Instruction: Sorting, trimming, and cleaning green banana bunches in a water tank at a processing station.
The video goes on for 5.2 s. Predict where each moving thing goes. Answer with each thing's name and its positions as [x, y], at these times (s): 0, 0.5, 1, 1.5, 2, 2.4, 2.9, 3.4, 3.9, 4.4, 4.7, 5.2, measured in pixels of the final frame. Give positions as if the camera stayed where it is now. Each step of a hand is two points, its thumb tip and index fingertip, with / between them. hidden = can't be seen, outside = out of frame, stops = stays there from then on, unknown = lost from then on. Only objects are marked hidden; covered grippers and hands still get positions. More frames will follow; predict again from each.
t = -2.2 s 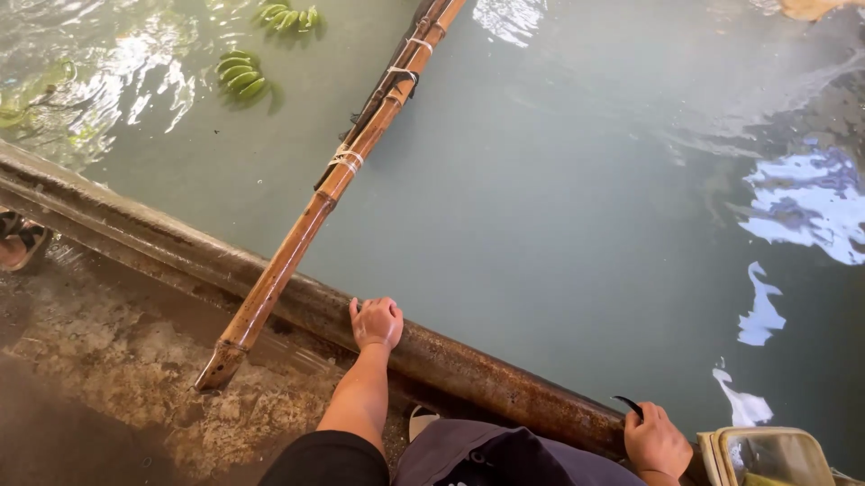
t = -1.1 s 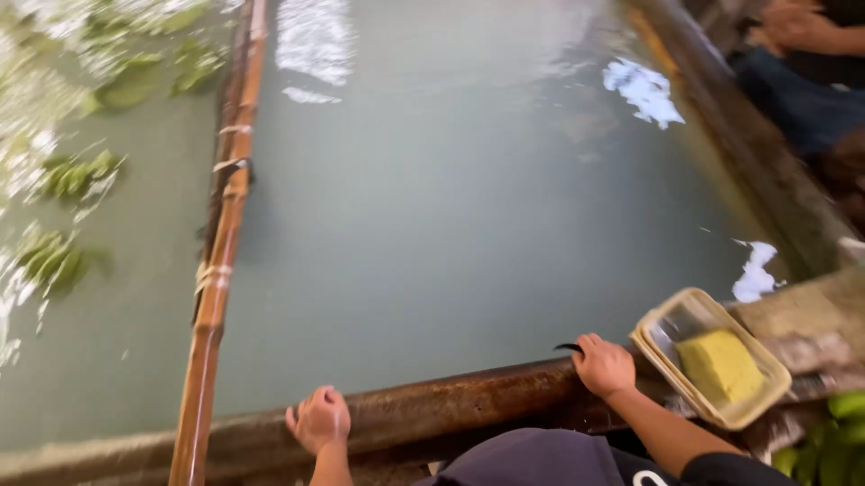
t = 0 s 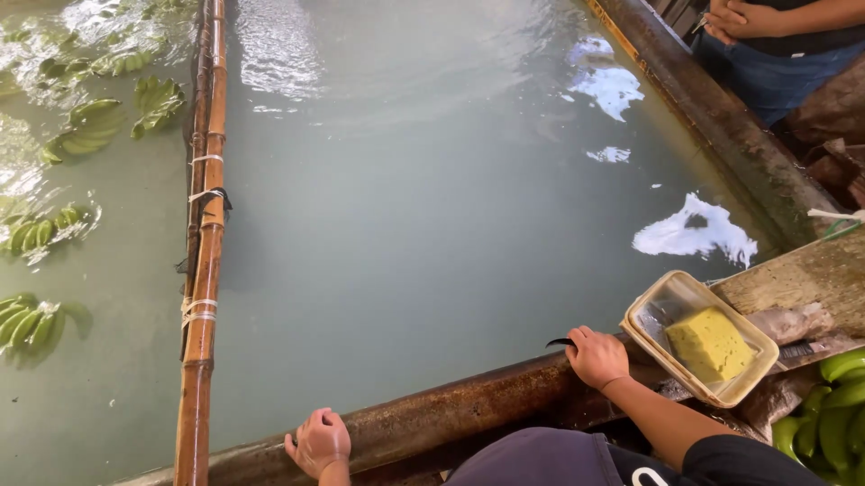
curved black knife: [564, 342] [562, 342] [551, 321] [550, 322] [564, 317] [567, 357] [567, 361] [567, 363] [567, 327] stops
left hand: [327, 414]/[331, 414] [326, 413]/[330, 413] [346, 409]/[346, 408] [349, 394]/[352, 397] [350, 400]/[348, 406] [350, 403]/[351, 408] [350, 406]/[352, 412] [354, 400]/[351, 409] [356, 400]/[352, 406] [353, 403]/[352, 411] stops
right hand: [569, 344]/[575, 342] [567, 344]/[573, 342] [550, 335]/[556, 324] [528, 334]/[534, 328] [550, 338]/[568, 327] [567, 377]/[578, 353] [566, 383]/[578, 359] [569, 386]/[581, 364] [570, 344]/[585, 339] [574, 348]/[587, 344] stops

